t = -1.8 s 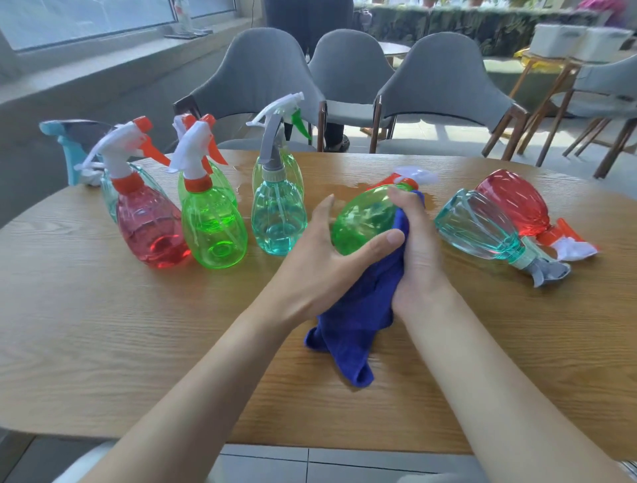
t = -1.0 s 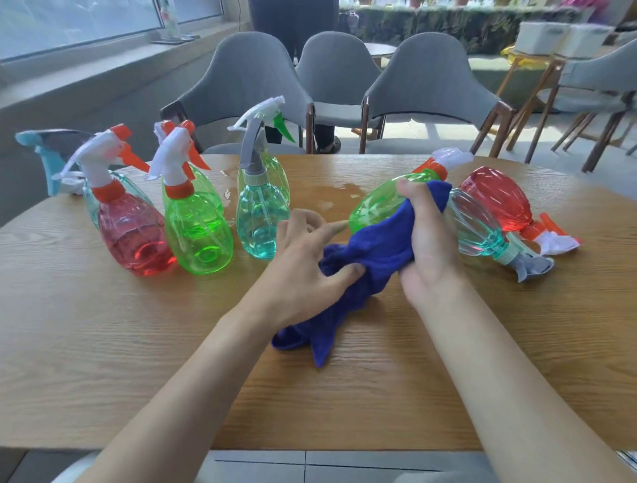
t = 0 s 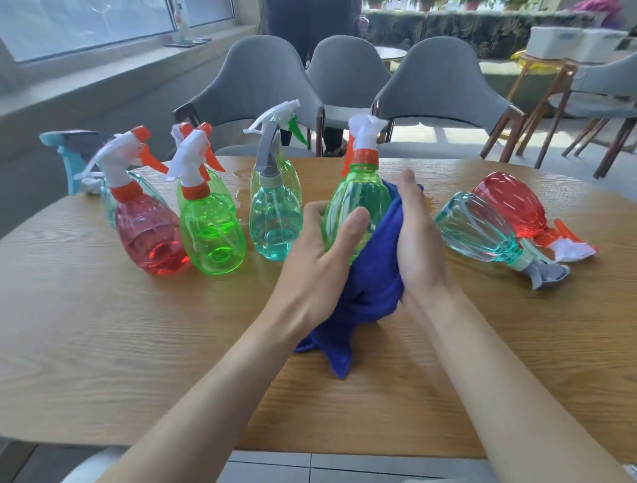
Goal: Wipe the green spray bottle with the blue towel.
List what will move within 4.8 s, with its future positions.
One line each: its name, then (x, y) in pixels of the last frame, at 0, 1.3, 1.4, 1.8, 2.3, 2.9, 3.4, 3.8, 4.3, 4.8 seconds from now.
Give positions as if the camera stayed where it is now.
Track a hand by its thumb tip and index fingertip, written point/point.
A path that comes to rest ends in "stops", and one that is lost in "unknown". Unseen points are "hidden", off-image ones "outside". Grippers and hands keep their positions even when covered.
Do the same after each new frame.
green spray bottle with orange trigger: (358, 199) (304, 203) (314, 210) (298, 197) (300, 201) (294, 196) (284, 191) (295, 198) (324, 224) (347, 241)
blue towel: (366, 284) (350, 289) (351, 292) (354, 287) (359, 289) (352, 292) (333, 314) (328, 305) (403, 204) (359, 226)
left hand: (358, 212)/(350, 215) (350, 209)/(303, 190) (356, 223)/(312, 198) (344, 206)/(292, 185) (347, 208)/(288, 183) (348, 200)/(275, 173) (338, 205)/(274, 174) (343, 204)/(280, 183) (363, 235)/(312, 204) (365, 264)/(348, 234)
right hand: (396, 166)/(348, 191) (383, 183)/(348, 193) (385, 188)/(353, 197) (373, 193)/(355, 196) (378, 194)/(358, 204) (371, 195)/(348, 209) (322, 262)/(332, 255) (339, 293)/(326, 277) (414, 182)/(388, 179) (352, 198)/(355, 208)

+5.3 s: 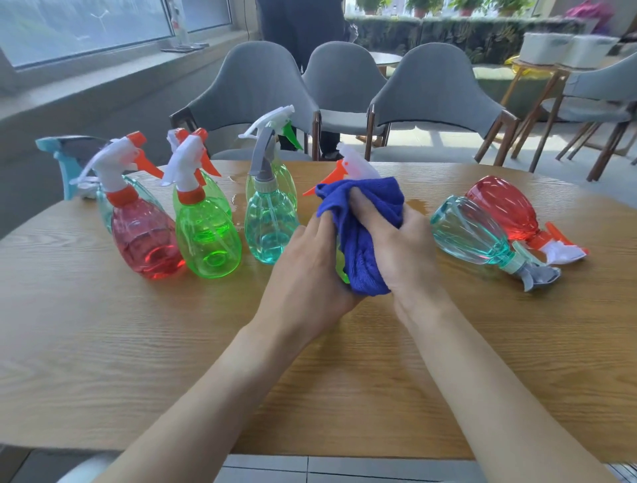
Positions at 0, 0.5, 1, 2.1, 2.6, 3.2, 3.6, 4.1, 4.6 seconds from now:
green spray bottle with orange trigger: (341, 254) (337, 252) (327, 241) (340, 248) (320, 232) (320, 267) (316, 282) (315, 275) (315, 251)
blue towel: (358, 229) (355, 225) (401, 220) (384, 214) (371, 238) (343, 219) (338, 219) (340, 225) (365, 234)
left hand: (374, 276)/(348, 229) (374, 278)/(351, 217) (350, 269)/(329, 215) (363, 281)/(354, 219) (337, 242)/(319, 189) (318, 209)/(343, 187) (323, 187)/(350, 170) (317, 180)/(338, 188) (296, 175)/(328, 186)
right hand: (351, 191)/(350, 209) (350, 193)/(365, 198) (412, 182)/(389, 179) (392, 162)/(382, 196) (367, 202)/(361, 194) (326, 186)/(361, 180) (308, 203)/(340, 179) (328, 176)/(333, 171) (359, 193)/(380, 164)

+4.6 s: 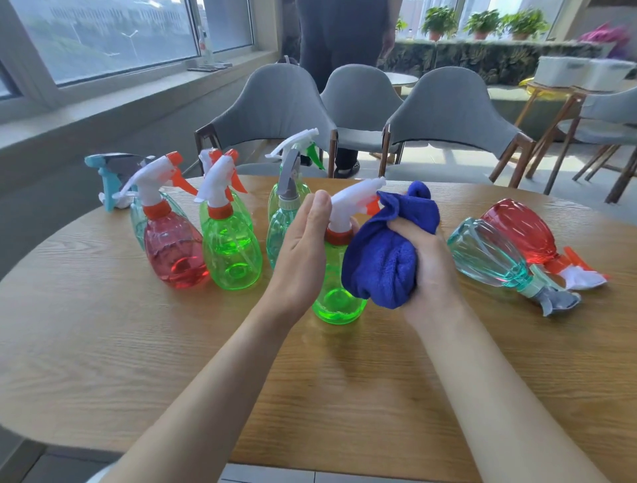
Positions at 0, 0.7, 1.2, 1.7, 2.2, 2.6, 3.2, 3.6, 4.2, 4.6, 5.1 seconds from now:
green spray bottle with orange trigger: (336, 269) (336, 272) (338, 274) (338, 276) (342, 273) (347, 276) stops
blue towel: (384, 254) (377, 260) (379, 263) (378, 264) (405, 254) (391, 252) (400, 252) (390, 247) (390, 252) (388, 249) (393, 246)
left hand: (321, 196)/(351, 207) (326, 200)/(346, 220) (330, 198)/(340, 230) (325, 198)/(338, 229) (324, 192)/(346, 222) (340, 188)/(343, 203) (333, 196)/(356, 231) (327, 193)/(350, 209) (327, 204)/(350, 226) (328, 203)/(346, 229) (330, 200)/(350, 224)
right hand: (380, 214)/(401, 187) (374, 213)/(367, 211) (376, 212)/(368, 215) (374, 212)/(366, 219) (417, 198)/(402, 211) (378, 183)/(370, 208) (403, 192)/(411, 194) (409, 182)/(379, 200) (396, 179)/(383, 178) (396, 184)/(403, 193) (430, 166)/(408, 186)

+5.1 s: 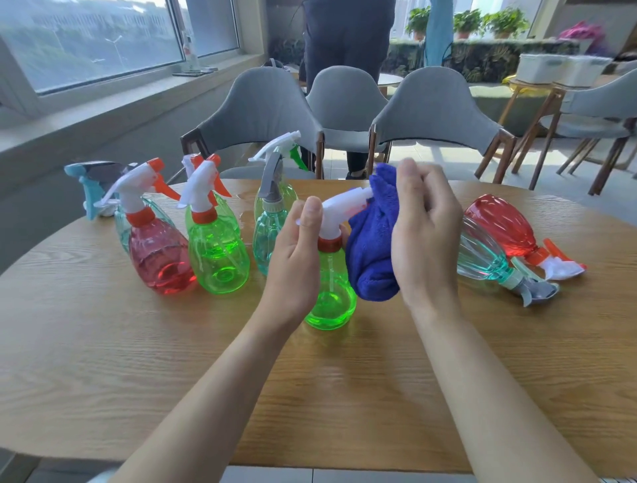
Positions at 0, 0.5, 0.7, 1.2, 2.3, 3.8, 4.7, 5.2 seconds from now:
green spray bottle with orange trigger: (331, 276) (345, 278) (355, 274) (351, 295) (341, 282) (347, 270) (341, 259) (339, 262)
blue towel: (373, 244) (377, 243) (375, 236) (364, 224) (366, 272) (385, 256) (382, 267) (363, 227)
left hand: (310, 201)/(332, 224) (328, 210)/(345, 226) (346, 219)/(351, 207) (345, 237)/(352, 219) (329, 226)/(344, 209) (333, 226)/(346, 222) (354, 243)/(347, 222) (354, 262)/(346, 232)
right hand: (404, 165)/(385, 185) (389, 185)/(397, 181) (380, 186)/(384, 183) (346, 203)/(343, 193) (348, 228)/(350, 221) (398, 204)/(404, 202) (388, 210)/(387, 204) (348, 211)/(347, 207)

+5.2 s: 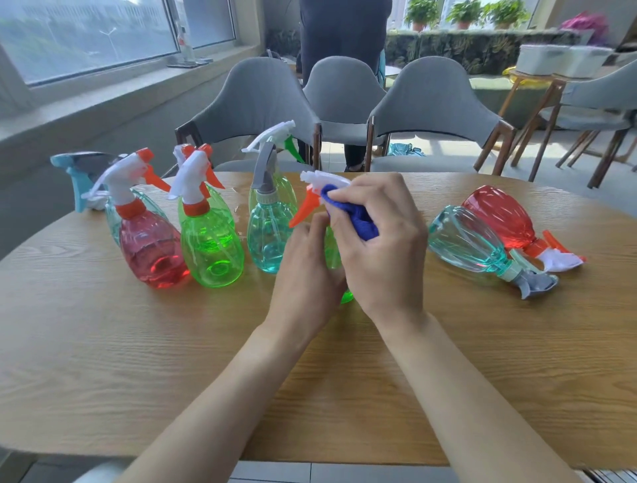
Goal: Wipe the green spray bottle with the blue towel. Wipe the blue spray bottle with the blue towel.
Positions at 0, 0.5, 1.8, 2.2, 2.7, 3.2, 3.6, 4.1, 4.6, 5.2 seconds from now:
green spray bottle with orange trigger: (334, 254) (328, 191) (331, 246) (338, 230) (358, 218) (339, 189) (338, 206) (326, 197) stops
blue towel: (358, 217) (395, 253) (388, 277) (375, 289) (412, 231) (393, 272) (400, 263) (411, 260) (444, 252) (473, 254)
blue spray bottle with gray trigger: (476, 243) (476, 243) (476, 243) (476, 243) (476, 243) (476, 243) (476, 243) (476, 243) (476, 243) (436, 242)
left hand: (350, 254)/(342, 223) (329, 249)/(331, 234) (354, 281)/(315, 216) (364, 260)/(312, 208) (380, 253)/(350, 199) (367, 211)/(322, 179) (359, 235)/(322, 201) (368, 246)/(377, 206) (424, 242)/(425, 192) (446, 269)/(449, 215)
right hand: (343, 201)/(342, 196) (298, 228)/(292, 227) (391, 210)/(395, 213) (364, 271)/(376, 236) (412, 196)/(394, 195) (395, 244)/(384, 247) (405, 237)/(398, 235) (417, 232)/(415, 233) (458, 223)/(461, 230) (503, 228)/(497, 219)

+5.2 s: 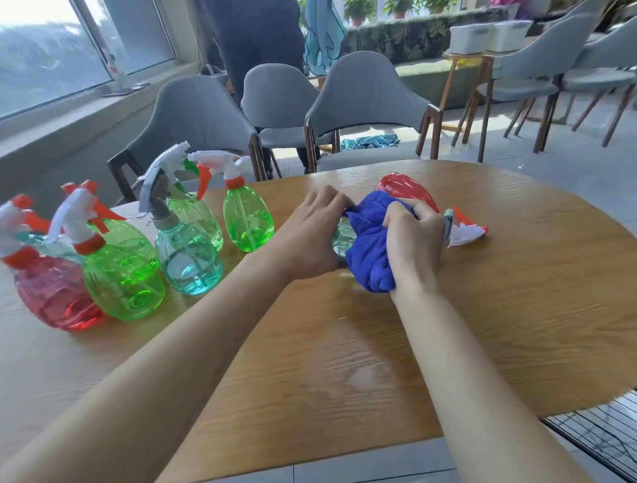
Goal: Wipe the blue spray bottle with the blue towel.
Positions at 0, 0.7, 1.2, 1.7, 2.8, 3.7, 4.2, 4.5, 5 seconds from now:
blue towel: (371, 244) (344, 250) (306, 257) (287, 258) (254, 228) (291, 285) (281, 274) (265, 247) (255, 260)
blue spray bottle with gray trigger: (344, 237) (298, 247) (256, 227) (239, 229) (221, 224) (245, 233) (245, 224) (227, 195) (203, 210)
left hand: (356, 262)/(353, 209) (303, 263)/(273, 228) (256, 243)/(265, 240) (264, 248)/(244, 242) (259, 243)/(229, 240) (226, 236)/(254, 233) (234, 229)/(230, 208) (252, 206)/(229, 198) (235, 218)/(219, 207)
right hand: (394, 215)/(384, 208) (357, 223)/(348, 217) (310, 225)/(309, 238) (284, 216)/(275, 208) (260, 227)/(243, 223) (282, 207)/(261, 218) (245, 211)/(277, 204) (269, 198)/(256, 176) (260, 203)/(241, 202)

